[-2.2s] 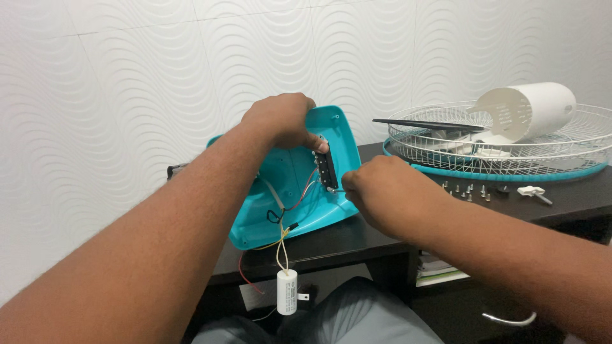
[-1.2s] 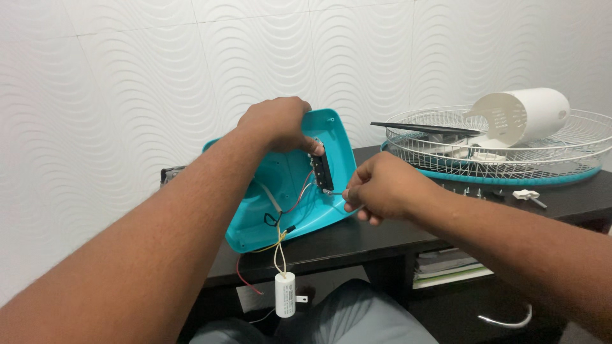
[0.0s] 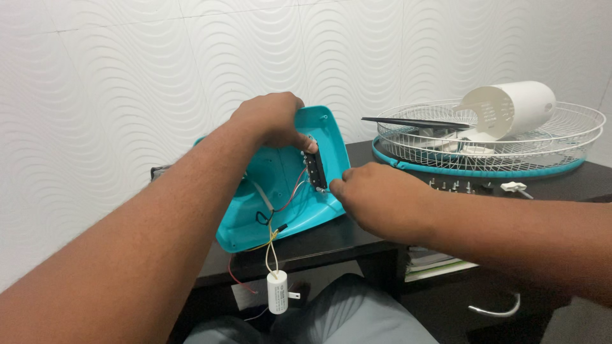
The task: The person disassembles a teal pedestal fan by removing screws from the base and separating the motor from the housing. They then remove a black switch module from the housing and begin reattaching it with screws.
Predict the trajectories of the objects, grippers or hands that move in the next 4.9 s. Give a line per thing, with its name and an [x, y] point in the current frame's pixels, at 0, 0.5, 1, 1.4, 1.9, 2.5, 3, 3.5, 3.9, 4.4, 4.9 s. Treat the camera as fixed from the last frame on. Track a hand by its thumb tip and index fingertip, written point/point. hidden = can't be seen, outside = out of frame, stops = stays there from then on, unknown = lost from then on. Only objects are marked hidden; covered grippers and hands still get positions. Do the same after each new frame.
right hand: [353, 204]/[347, 199] [351, 197]/[351, 192] [342, 193]/[342, 202] [366, 213]/[350, 193] [343, 196]/[351, 210] [356, 202]/[357, 196] [346, 200]/[351, 195] [347, 201]/[353, 199] [347, 195]/[352, 199] [341, 195]/[341, 207] [353, 205]/[349, 196]

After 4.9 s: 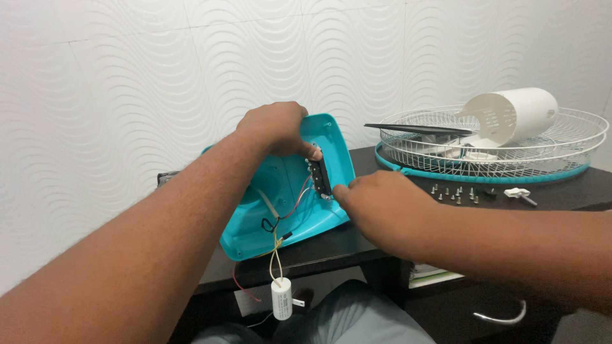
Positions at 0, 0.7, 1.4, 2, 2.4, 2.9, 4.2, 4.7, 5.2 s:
yellow-handled screwdriver: [340, 201] [337, 199] [346, 202] [334, 199] [331, 197] [334, 198] [382, 198] [374, 207] [378, 219]
right hand: [355, 210]/[351, 201] [352, 203]/[354, 201] [346, 196]/[343, 202] [343, 199]/[348, 208] [347, 205]/[351, 203] [343, 198]/[344, 209] [376, 201]/[384, 206] [373, 213]/[376, 200] [442, 187]/[451, 189]

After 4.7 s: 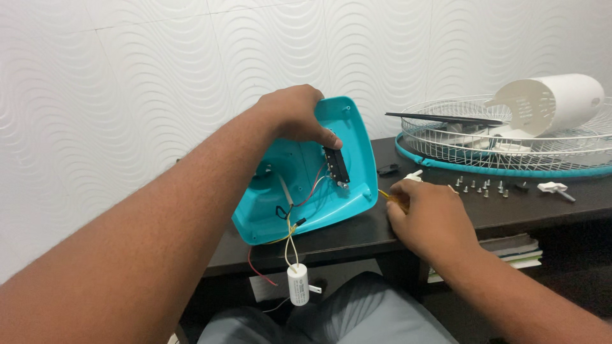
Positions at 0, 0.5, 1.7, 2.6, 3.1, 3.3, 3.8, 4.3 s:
yellow-handled screwdriver: [393, 199] [397, 211] stops
left hand: [336, 150]/[313, 106] [336, 151]/[312, 109] [335, 151]/[313, 107] [321, 131]/[317, 104] [313, 130]/[326, 103] [317, 134]/[336, 115] [321, 132]/[327, 127] [321, 133]/[327, 129]
right hand: [392, 204]/[395, 191] [467, 180]/[476, 182] [517, 193]/[529, 188] [524, 197]/[530, 195] [523, 198]/[531, 197] [522, 197]/[530, 198] [520, 199]/[528, 195] [515, 200]/[525, 191]

